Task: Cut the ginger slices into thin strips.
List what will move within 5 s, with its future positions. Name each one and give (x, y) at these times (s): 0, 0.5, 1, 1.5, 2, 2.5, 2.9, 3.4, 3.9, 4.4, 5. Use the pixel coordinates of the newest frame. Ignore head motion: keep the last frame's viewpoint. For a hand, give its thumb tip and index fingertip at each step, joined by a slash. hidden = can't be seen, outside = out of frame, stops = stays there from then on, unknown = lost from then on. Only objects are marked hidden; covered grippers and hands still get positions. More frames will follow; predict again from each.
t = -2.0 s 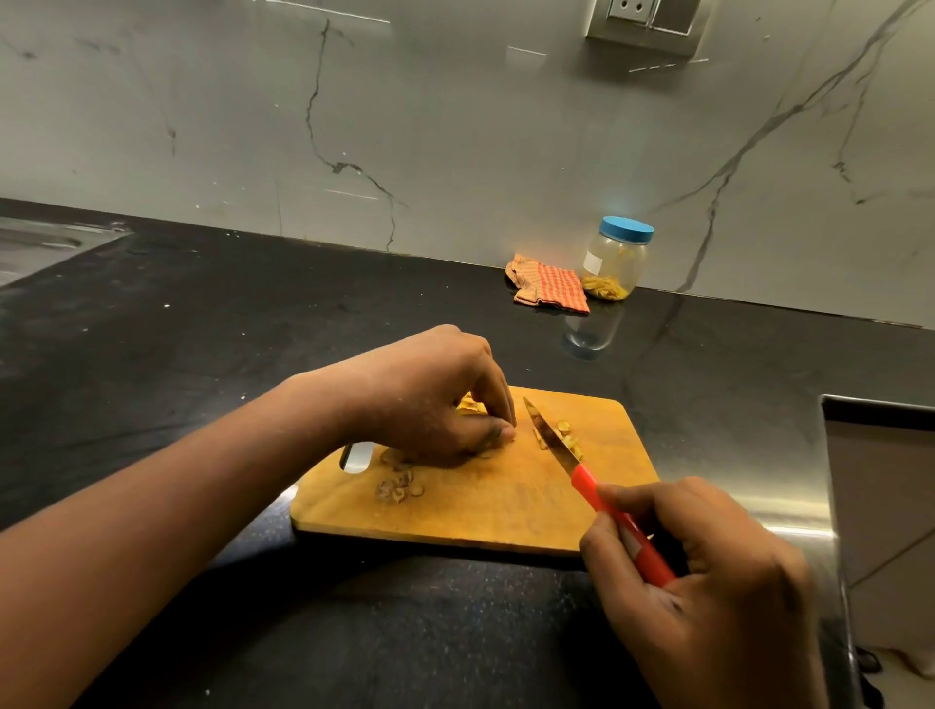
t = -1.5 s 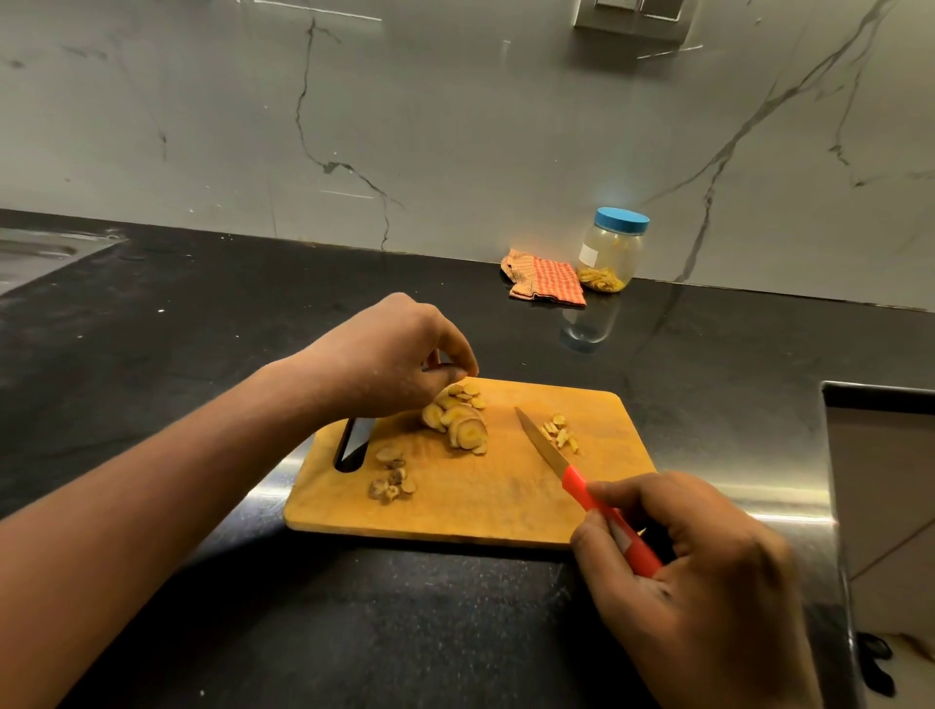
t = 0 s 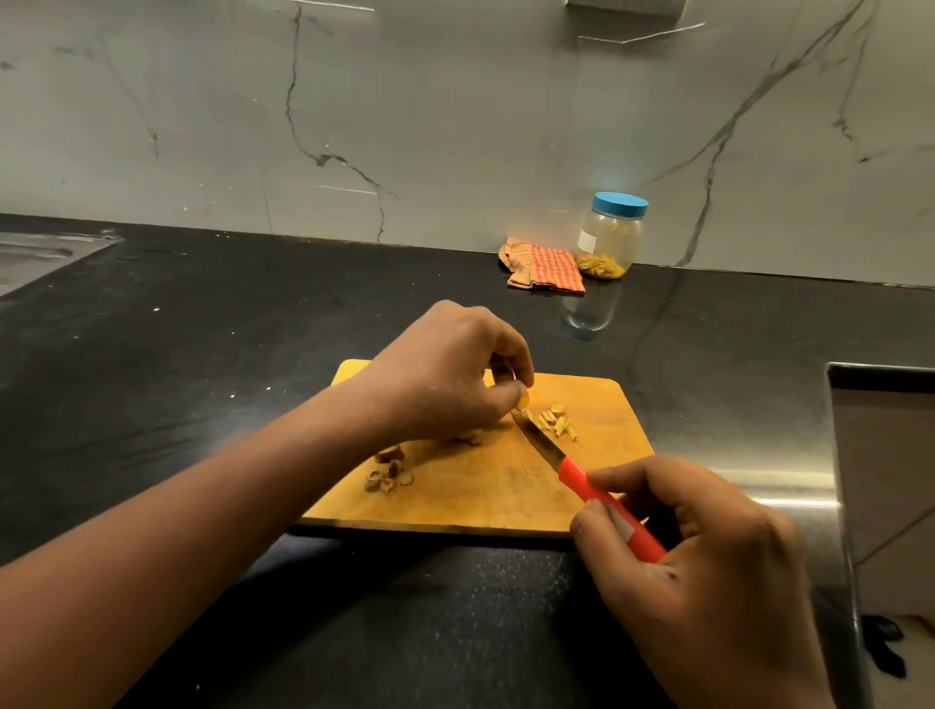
red-handled knife: (573, 475) (601, 458) (620, 454) (622, 452) (624, 452) (629, 450) (627, 452) (626, 454) (589, 466) (580, 468) (563, 469)
round ginger slice: (522, 399) (508, 414) (506, 414) (505, 413) (505, 413) (505, 413) (505, 413) (506, 420) (515, 419) stops
left hand: (527, 381)/(539, 380) (519, 396)/(524, 394) (571, 391)/(572, 387) (562, 390)/(562, 391) (550, 386)/(568, 385) (539, 395)/(557, 394) (522, 380)/(542, 379) (512, 417)/(525, 411) (517, 416)/(521, 411) stops
right hand: (578, 506)/(581, 489) (606, 489)/(607, 467) (612, 491)/(623, 464) (613, 490)/(623, 465) (616, 490)/(626, 464) (621, 485)/(633, 460) (619, 486)/(632, 462) (616, 485)/(631, 460) (593, 507)/(593, 479) (587, 515)/(588, 488) (563, 525)/(561, 502)

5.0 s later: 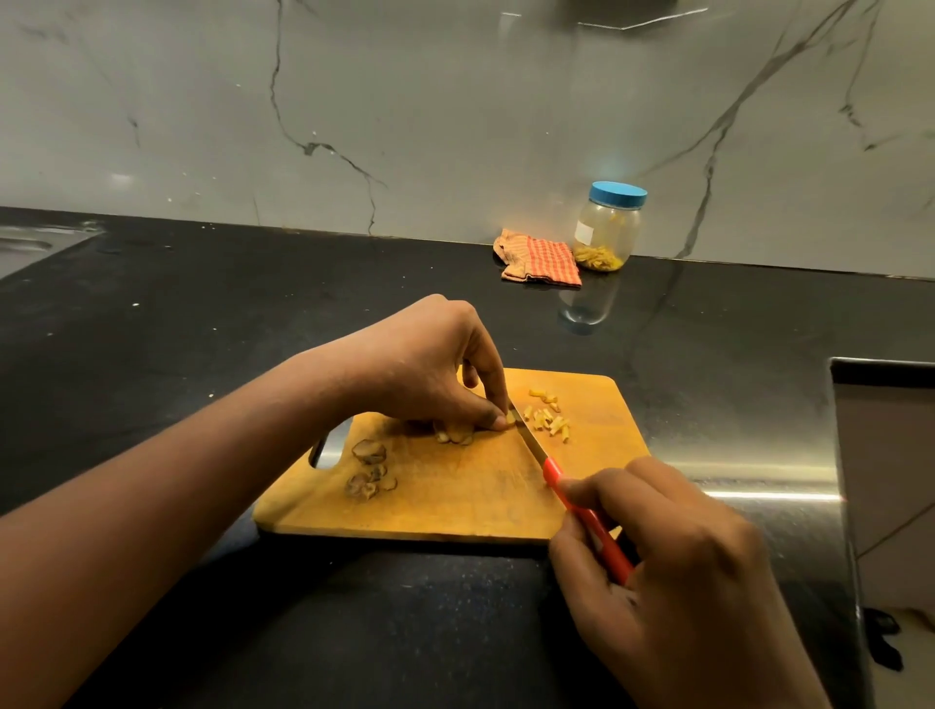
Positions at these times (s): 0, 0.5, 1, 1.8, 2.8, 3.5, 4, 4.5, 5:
red-handled knife: (554, 474) (573, 475) (558, 473) (564, 477) (567, 486) (553, 479) (565, 485) (551, 477) (537, 466)
left hand: (514, 419)/(515, 412) (512, 415)/(514, 410) (512, 419)/(515, 412) (509, 417)/(507, 403) (508, 419)/(506, 403) (504, 417)/(503, 401) (503, 416)/(503, 400) stops
right hand: (553, 533)/(551, 509) (580, 523)/(577, 505) (561, 522)/(563, 501) (570, 524)/(571, 504) (577, 538)/(574, 520) (554, 536)/(557, 510) (572, 540)/(572, 520) (557, 533)/(557, 507) (534, 518)/(534, 495)

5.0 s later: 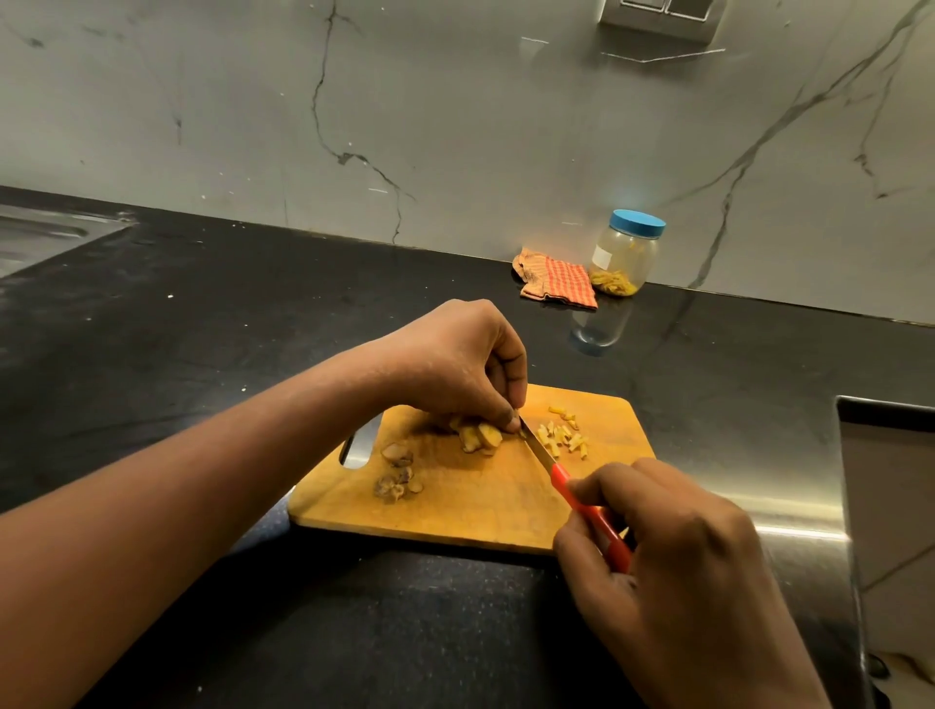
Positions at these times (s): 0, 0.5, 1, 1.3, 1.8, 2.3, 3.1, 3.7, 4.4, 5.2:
red-handled knife: (561, 479) (584, 477) (584, 486) (581, 490) (590, 489) (603, 487) (624, 486) (604, 477) (583, 491) (597, 482)
pile of ginger strips: (562, 437) (562, 437) (562, 437) (562, 437) (562, 437) (562, 437) (597, 435) stops
small ginger slice: hidden (487, 407) (487, 407) (487, 407) (512, 416) (540, 427) (530, 430) stops
left hand: (523, 421)/(523, 408) (498, 360)/(510, 351) (477, 387)/(497, 387) (464, 384)/(490, 387) (503, 388)/(527, 370) (549, 426)/(564, 404) (539, 423)/(549, 405) (526, 419)/(536, 414) (531, 425)/(537, 420) (523, 415)/(539, 417)
right hand: (556, 530)/(557, 508) (595, 525)/(592, 501) (592, 535)/(591, 514) (586, 538)/(586, 513) (592, 538)/(597, 514) (608, 534)/(610, 504) (627, 523)/(629, 498) (612, 513)/(608, 487) (587, 541)/(585, 513) (603, 525)/(603, 500)

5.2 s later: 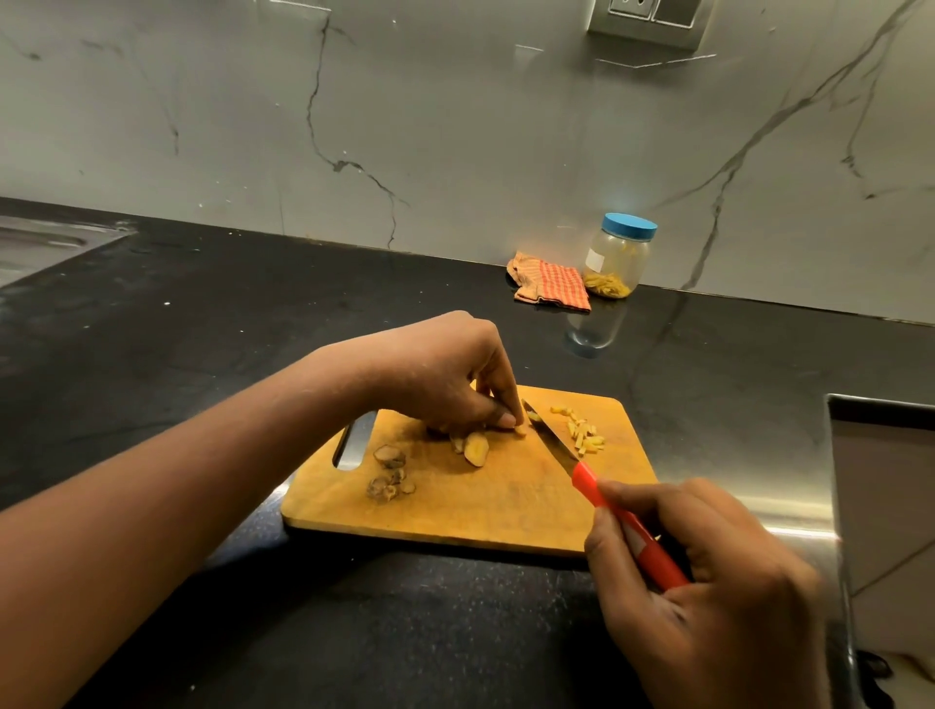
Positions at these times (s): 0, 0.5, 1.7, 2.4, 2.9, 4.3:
small ginger slice: hidden hidden hidden hidden (479, 407) (544, 419)
left hand: (514, 415)/(530, 417) (510, 423)/(525, 425) (507, 427)/(520, 429) (507, 401)/(518, 402) (476, 390)/(493, 389) (536, 410)/(556, 405)
right hand: (591, 522)/(591, 497) (578, 530)/(580, 503) (567, 527)/(569, 501) (568, 508)/(576, 497) (569, 507)/(577, 491) (581, 509)/(588, 487)

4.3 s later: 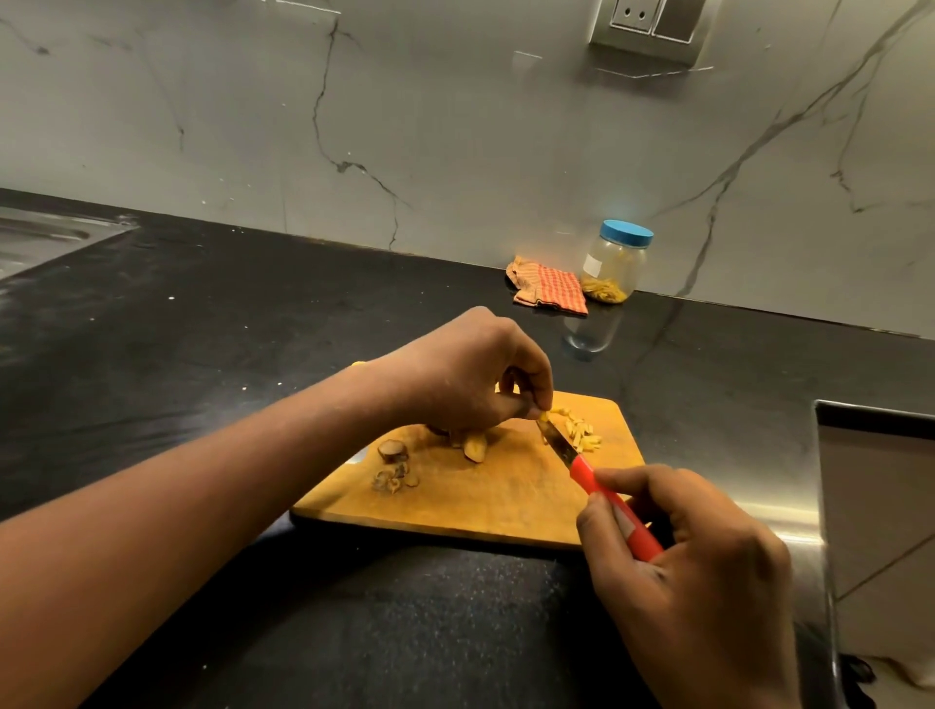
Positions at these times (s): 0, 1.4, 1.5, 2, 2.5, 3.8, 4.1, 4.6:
red-handled knife: (583, 471) (572, 478) (573, 478) (553, 471) (569, 469) (567, 473) (562, 473) (572, 483)
small ginger slice: (544, 418) (512, 423) stops
left hand: (536, 409)/(555, 404) (515, 411)/(520, 409) (517, 414)/(520, 410) (518, 415)/(520, 412) (519, 414)/(520, 411) (509, 406)/(512, 399) stops
right hand: (579, 504)/(586, 483) (571, 507)/(577, 489) (571, 504)/(577, 491) (549, 512)/(550, 486) (567, 507)/(571, 474) (563, 511)/(568, 482) (558, 513)/(562, 485) (570, 511)/(571, 496)

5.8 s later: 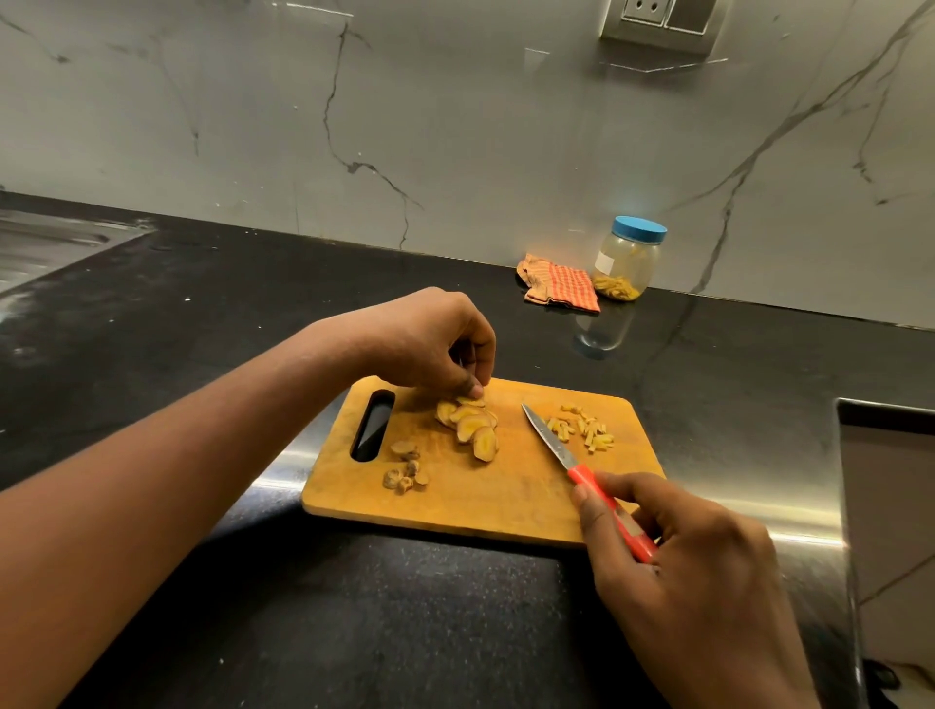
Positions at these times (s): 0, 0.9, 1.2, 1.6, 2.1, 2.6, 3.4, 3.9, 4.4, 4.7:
red-handled knife: (581, 477) (598, 478) (603, 471) (590, 474) (581, 477) (565, 469) (577, 476) (558, 464) (579, 471) (572, 472)
round ginger slice: (470, 401) (516, 419) stops
left hand: (482, 387)/(490, 381) (504, 390)/(522, 384) (515, 409)/(529, 405) (523, 413)/(527, 408) (518, 408)/(523, 405) (518, 410)/(523, 408) (518, 408)/(521, 406) stops
right hand: (573, 500)/(575, 486) (593, 517)/(596, 481) (593, 511)/(600, 464) (580, 519)/(589, 465) (572, 530)/(579, 474) (562, 519)/(553, 468) (574, 524)/(574, 476) (553, 508)/(543, 459) (576, 519)/(573, 467) (566, 522)/(566, 470)

